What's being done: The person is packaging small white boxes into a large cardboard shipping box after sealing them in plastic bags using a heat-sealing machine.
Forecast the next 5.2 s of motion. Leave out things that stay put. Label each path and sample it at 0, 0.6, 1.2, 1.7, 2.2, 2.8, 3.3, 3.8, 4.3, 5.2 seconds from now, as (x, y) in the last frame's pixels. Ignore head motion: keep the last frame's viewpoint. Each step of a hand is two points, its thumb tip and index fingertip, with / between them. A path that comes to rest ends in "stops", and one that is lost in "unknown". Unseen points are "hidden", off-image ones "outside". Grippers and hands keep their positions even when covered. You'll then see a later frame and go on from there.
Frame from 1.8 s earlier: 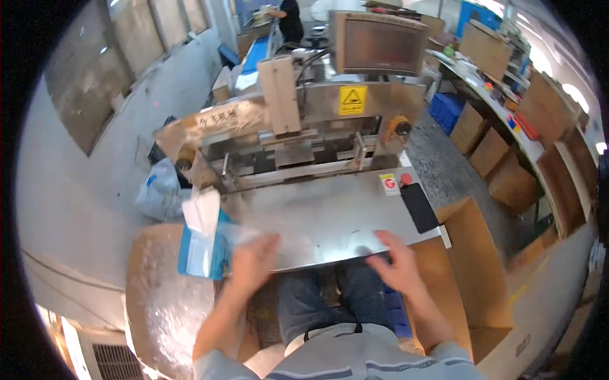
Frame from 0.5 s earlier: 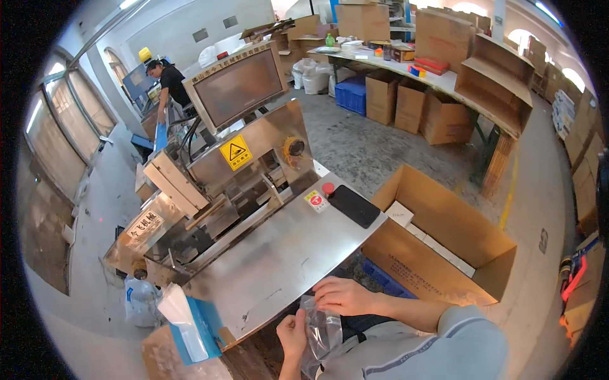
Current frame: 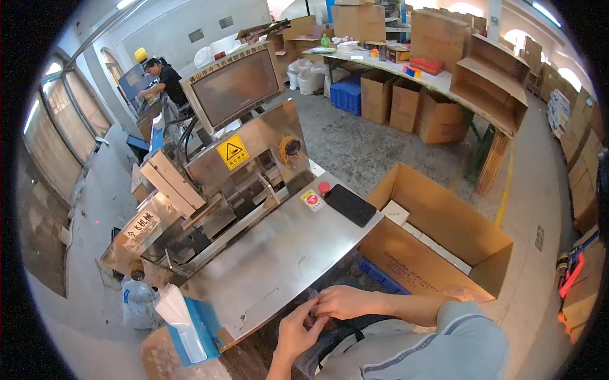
clear plastic bag: (313, 310) (302, 304) (248, 259) (234, 252) (238, 253) (238, 254) hidden hidden hidden hidden
small white box: hidden hidden hidden hidden hidden hidden (234, 254) (234, 254) (233, 252) (317, 249)
left hand: (326, 319)/(319, 302) (283, 317)/(280, 310) (224, 238)/(224, 240) (221, 231)/(211, 223) (279, 281)/(256, 274) (278, 281)/(256, 273) (262, 285)/(228, 285) (261, 285)/(232, 284) (225, 258)/(220, 259) (229, 252)/(219, 250)
right hand: (325, 318)/(325, 313) (327, 297)/(328, 294) (252, 218)/(255, 219) (235, 240)/(227, 222) (238, 240)/(230, 222) (230, 233)/(227, 216) (218, 230)/(225, 209) (273, 241)/(272, 231) (248, 246)/(250, 235) (331, 240)/(332, 225)

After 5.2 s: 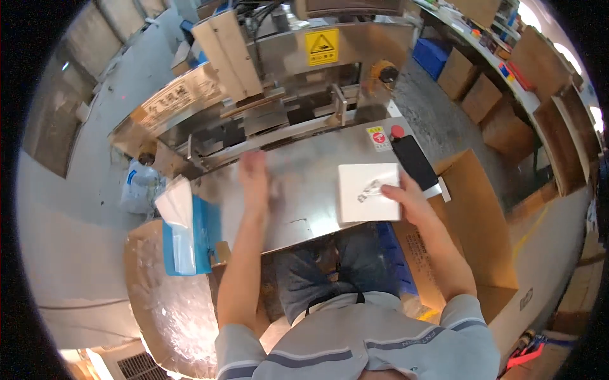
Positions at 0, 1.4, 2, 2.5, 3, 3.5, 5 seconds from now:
clear plastic bag: hidden hidden hidden hidden (179, 210) (223, 235) (323, 262)
left hand: (265, 156)/(253, 150) (307, 211)/(306, 207) (171, 233)/(170, 228) (168, 234)/(166, 231) (161, 211)/(157, 211) (256, 230)/(256, 220) (305, 265)/(305, 263)
right hand: (386, 189)/(389, 172) (422, 210)/(420, 214) (442, 190)/(439, 188) (448, 181)/(445, 189) (445, 181)/(440, 184) (370, 216)/(377, 182) (350, 261)/(342, 257)

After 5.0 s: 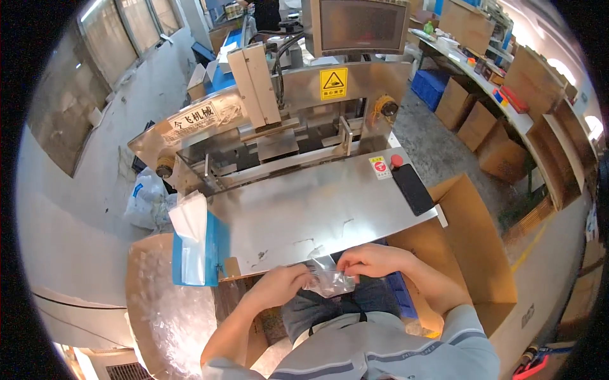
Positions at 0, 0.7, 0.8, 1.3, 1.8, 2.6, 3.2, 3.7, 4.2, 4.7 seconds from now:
clear plastic bag: (328, 278) (295, 205) (291, 196) (291, 187) (284, 190) (288, 184) hidden hidden hidden hidden
small white box: hidden hidden hidden hidden hidden hidden (287, 182) (287, 182) (294, 190) (343, 227)
left hand: (312, 281)/(311, 280) (272, 179)/(273, 185) (273, 162)/(272, 167) (277, 163)/(268, 149) (309, 224)/(293, 210) (307, 223)/(288, 210) (289, 220)/(260, 209) (288, 217)/(262, 206) (285, 197)/(273, 195) (311, 191)/(305, 182)
right hand: (354, 278)/(346, 275) (315, 175)/(318, 179) (311, 162)/(314, 165) (289, 168)/(290, 152) (286, 166)/(290, 148) (285, 156)/(290, 144) (295, 155)/(298, 141) (322, 187)/(325, 175) (313, 191)/(316, 181) (355, 227)/(350, 205)

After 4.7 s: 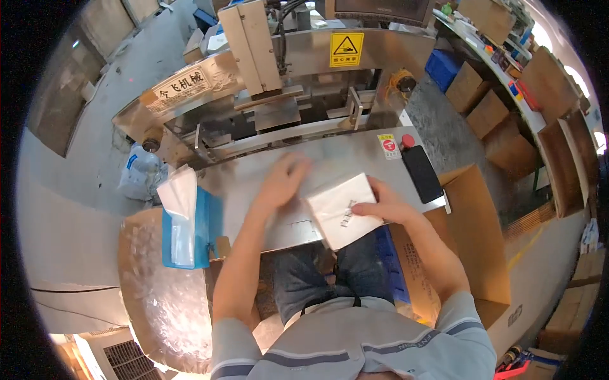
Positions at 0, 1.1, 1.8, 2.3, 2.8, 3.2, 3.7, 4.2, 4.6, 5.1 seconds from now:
small white box: (344, 211) (452, 248) (441, 221) hidden hidden hidden hidden hidden hidden hidden
clear plastic bag: hidden hidden hidden hidden hidden (180, 195) (177, 198) (324, 240) (323, 264) (331, 253)
left hand: (310, 168)/(303, 157) (344, 203)/(336, 180) (343, 207)/(335, 182) (337, 204)/(331, 193) (156, 256)/(146, 250) (175, 195)/(168, 195) (166, 193)/(164, 189) (317, 245)/(318, 235) (317, 265)/(312, 266) (329, 271)/(331, 258)
right hand: (356, 212)/(353, 185) (453, 250)/(456, 252) (432, 231)/(431, 235) (444, 192)/(437, 196) (448, 190)/(442, 203) (449, 190)/(442, 199) (457, 188)/(462, 183) (336, 245)/(338, 227) (348, 244)/(350, 239) (348, 261)/(350, 256)

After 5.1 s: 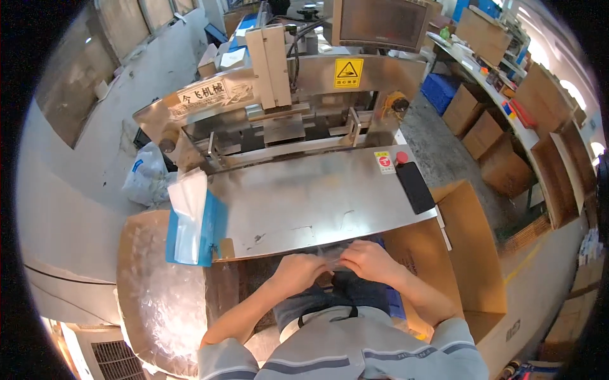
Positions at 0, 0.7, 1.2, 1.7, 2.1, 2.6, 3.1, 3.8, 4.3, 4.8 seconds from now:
clear plastic bag: (330, 256) (305, 214) (288, 166) (288, 164) (287, 171) (289, 171) hidden hidden hidden hidden
small white box: hidden hidden hidden hidden hidden hidden (291, 166) (291, 166) (291, 167) (319, 191)
left hand: (329, 273)/(331, 262) (283, 189)/(282, 195) (280, 140)/(276, 137) (311, 197)/(295, 179) (320, 219)/(302, 199) (317, 222)/(299, 202) (303, 216)/(274, 199) (286, 196)/(264, 186) (294, 181)/(277, 172) (338, 234)/(339, 216)
right hand: (346, 265)/(348, 260) (332, 184)/(331, 186) (307, 132)/(310, 130) (293, 153)/(295, 134) (292, 154)/(295, 133) (289, 142)/(293, 124) (289, 137)/(294, 121) (318, 168)/(322, 158) (317, 176)/(315, 167) (341, 187)/(340, 180)

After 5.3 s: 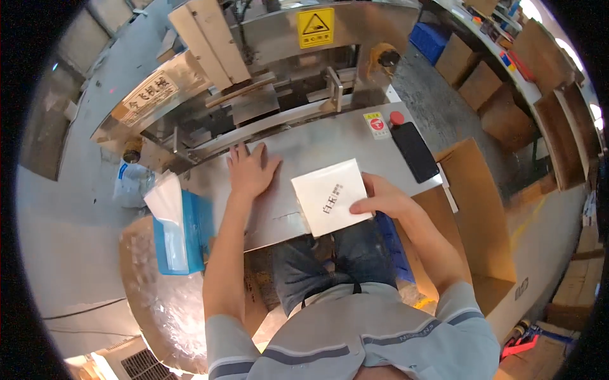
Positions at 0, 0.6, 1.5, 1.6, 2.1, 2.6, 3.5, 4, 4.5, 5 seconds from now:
small white box: hidden hidden (443, 209) (443, 209) (443, 209) (443, 209) (443, 209) (443, 209) (443, 209) (416, 218)
small white box: hidden hidden (454, 198) (454, 198) (454, 198) (454, 198) (438, 202) (450, 197) (437, 204) (440, 205)
small white box: (331, 197) (438, 180) (446, 229) (447, 230) (461, 220) stops
clear plastic offcut strip: hidden hidden (296, 141) (298, 140) (301, 145) (304, 150) (299, 148) (297, 145) (298, 148) (301, 148)
left hand: (279, 160)/(264, 145) (264, 142)/(257, 137) (302, 185)/(289, 166) (301, 184)/(286, 167) unknown
right hand: (354, 208)/(345, 181) (453, 200)/(454, 181) (444, 244)/(444, 247) (441, 239)/(440, 242) (448, 206)/(446, 206) (449, 200)/(445, 201) (441, 212)/(433, 218) (447, 208)/(459, 207) (444, 200)/(442, 193) (419, 229)/(415, 215)

